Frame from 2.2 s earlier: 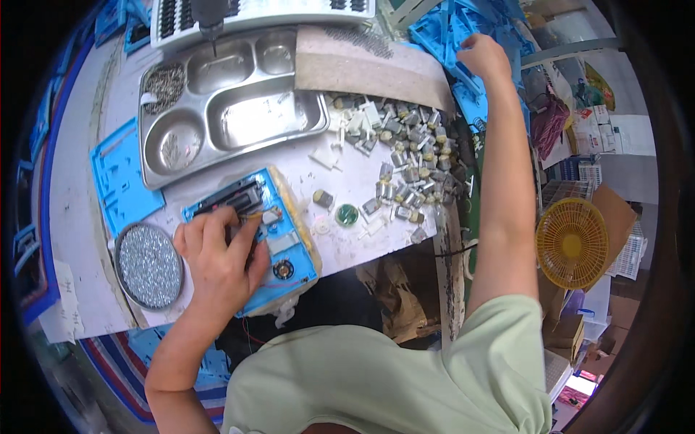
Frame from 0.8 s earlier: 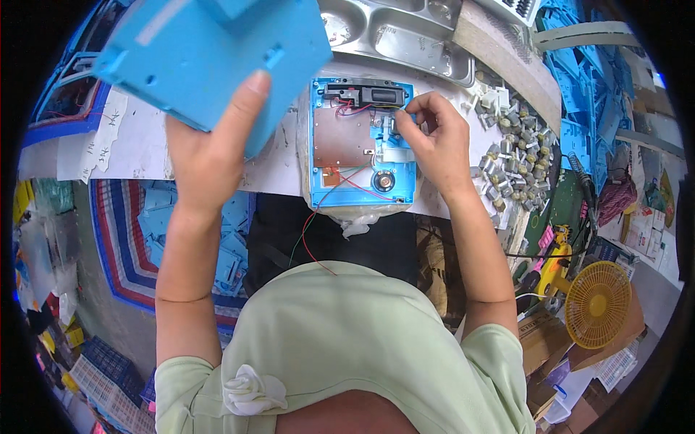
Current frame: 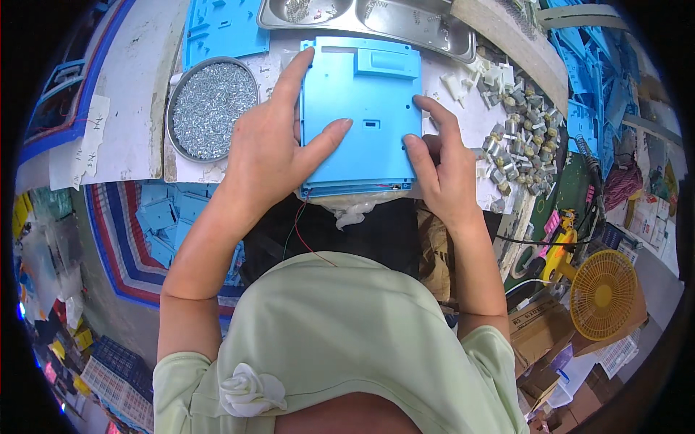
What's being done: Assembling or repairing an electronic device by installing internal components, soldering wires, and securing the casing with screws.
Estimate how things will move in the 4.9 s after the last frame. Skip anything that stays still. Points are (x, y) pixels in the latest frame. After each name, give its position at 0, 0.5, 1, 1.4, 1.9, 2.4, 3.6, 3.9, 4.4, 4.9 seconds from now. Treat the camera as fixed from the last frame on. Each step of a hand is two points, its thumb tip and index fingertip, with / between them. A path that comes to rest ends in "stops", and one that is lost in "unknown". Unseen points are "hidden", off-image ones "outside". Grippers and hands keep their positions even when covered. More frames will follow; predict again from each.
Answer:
blue plastic back cover: (361, 113) (360, 116) (350, 122) stops
left hand: (340, 127)/(306, 53) (331, 143)/(302, 80) (315, 165)/(298, 124) (222, 127)/(215, 124) (218, 113)/(207, 117) (280, 111)/(277, 111) (295, 89)/(296, 78) (386, 55)/(377, 52) (382, 43)/(376, 34) (293, 87)/(290, 79)
right hand: (405, 139)/(419, 104) (410, 157)/(411, 123) (405, 154)/(392, 116) (367, 105)/(358, 90) (256, 102)/(258, 100) (327, 80)/(332, 68) (433, 80)/(442, 72) (438, 87)/(446, 80) (432, 102)/(442, 94) (406, 122)/(420, 114)

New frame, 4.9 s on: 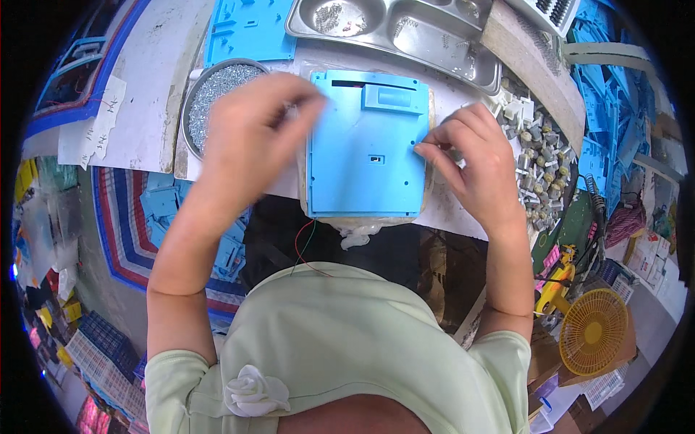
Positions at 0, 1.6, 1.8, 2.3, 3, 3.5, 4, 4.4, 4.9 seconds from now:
grey electric screwdriver: hidden hidden hidden hidden (517, 278) (503, 313) (494, 267) (497, 156) outside
left hand: (315, 103)/(313, 94) (276, 170)/(269, 167) (265, 176)/(260, 172) (363, 188)/(366, 179) (381, 203)/(386, 189) (362, 177)/(357, 172) (367, 180)/(364, 171) (363, 185)/(369, 168) (368, 187)/(373, 172)
right hand: (423, 150)/(437, 144) (420, 184)/(425, 176) (423, 150)/(434, 139) unknown

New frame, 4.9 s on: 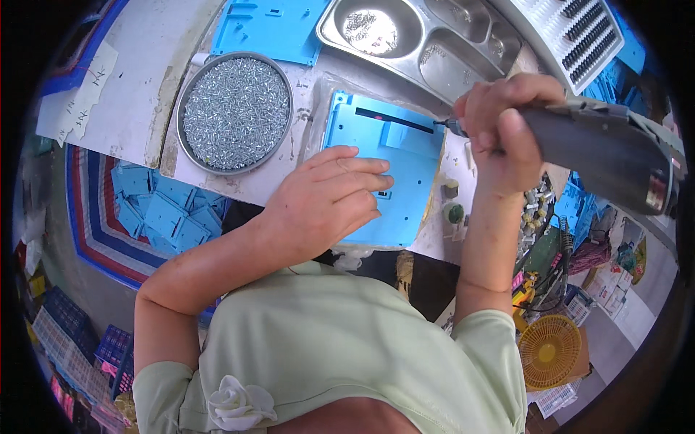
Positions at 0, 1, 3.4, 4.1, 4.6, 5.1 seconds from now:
blue plastic back cover: (391, 165) (391, 165) (391, 165) (391, 165) (391, 165) (380, 178)
grey electric screwdriver: (576, 146) (548, 105) (484, 377) (420, 388) (379, 397) (573, 268)
left hand: (368, 216)/(378, 205) (256, 123)/(251, 113) (312, 218)/(314, 211) (314, 238)/(319, 223) (296, 176)/(320, 157) (364, 196)/(395, 176)
right hand: (523, 131)/(521, 97) (432, 63)/(437, 18) (414, 410)/(392, 370) (359, 385)/(375, 319) (314, 339)/(332, 302) (531, 217)/(547, 189)

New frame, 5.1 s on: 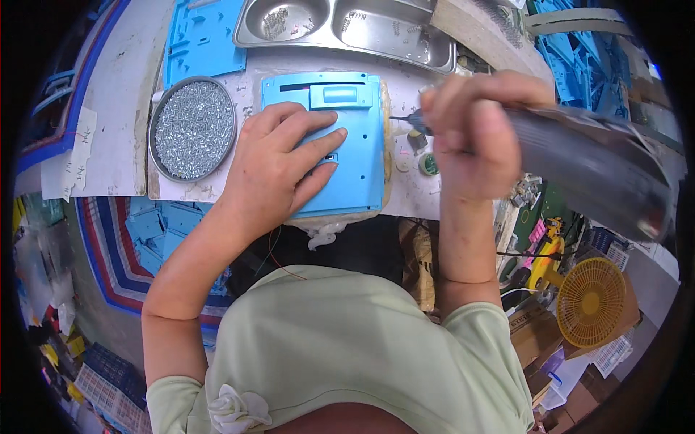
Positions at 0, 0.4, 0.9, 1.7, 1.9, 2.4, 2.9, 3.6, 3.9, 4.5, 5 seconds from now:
blue plastic back cover: (331, 143) (334, 147) (137, 229) hidden hidden hidden hidden hidden hidden hidden hidden
grey electric screwdriver: (565, 154) (531, 192) (636, 204) (595, 16) hidden hidden hidden hidden hidden hidden hidden
blue device casing with circuit board: hidden hidden hidden outside hidden (219, 3) (332, 137) (325, 139) stops
left hand: (321, 165)/(341, 134) (326, 161)/(345, 128) (136, 254)/(135, 255) unknown
right hand: (471, 103)/(477, 67) (436, 161)/(441, 133) (573, 156)/(571, 100) (504, 11)/outside (532, 53)/(601, 46) (303, 34)/(261, 36) (381, 110)/(395, 81) (374, 130)/(376, 120) (370, 131)/(372, 121) (364, 129)/(367, 122) (379, 160)/(390, 154)

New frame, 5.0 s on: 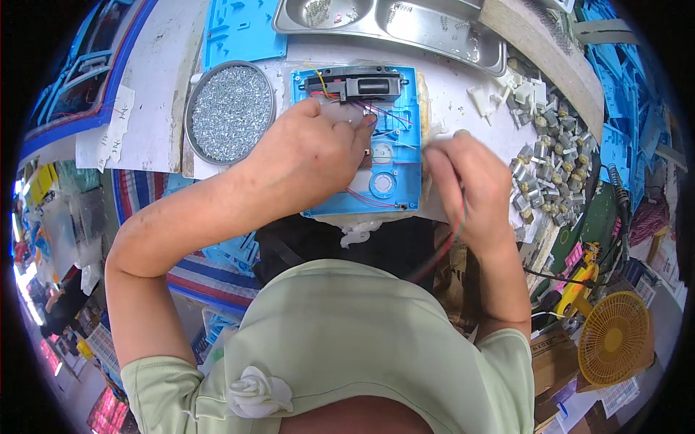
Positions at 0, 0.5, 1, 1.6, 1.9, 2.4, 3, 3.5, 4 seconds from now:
small round black speaker: hidden hidden hidden hidden hidden (447, 161) (386, 173) stops
white plastic plunger button: hidden hidden hidden hidden hidden hidden (479, 101) (501, 107) (516, 157)
left hand: (331, 159)/(365, 120) (348, 236)/(363, 222) (303, 254)/(304, 243) (311, 204)/(315, 193) (309, 209)/(313, 197) (314, 209)/(319, 195) (312, 208)/(322, 190) (289, 163)/(300, 131) (439, 18)/(441, 12)
right hand: (420, 160)/(432, 155) (380, 226)/(369, 178) (326, 218)/(322, 196) outside unknown

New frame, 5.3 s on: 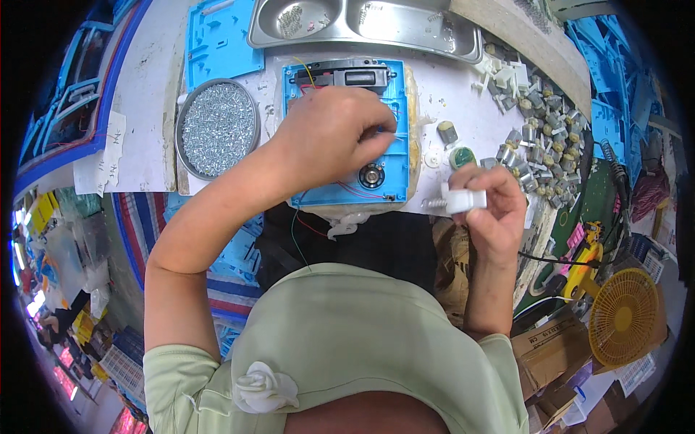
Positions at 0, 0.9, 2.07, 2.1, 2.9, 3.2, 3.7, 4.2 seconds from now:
white plastic plunger button: (463, 201) (387, 146) hidden hidden (389, 147) stops
grey plunger button with yellowish cap: hidden hidden (448, 155) (451, 157) (508, 173) (530, 165) (473, 160) (476, 165)
left hand: (386, 135)/(385, 126) (356, 144)/(357, 134) (437, 163)/(434, 140) (442, 161)/(434, 144) (535, 30)/(539, 29) (551, 16)/(545, 11) (410, 131)/(415, 127) (383, 193)/(387, 179)
right hand: (468, 218)/(467, 185) (409, 161)/(408, 141) (447, 178)/(466, 153) (450, 179)/(469, 154) (509, 203)/(519, 192) (523, 192)/(540, 152) (481, 171)/(473, 144) (483, 176)/(471, 146)

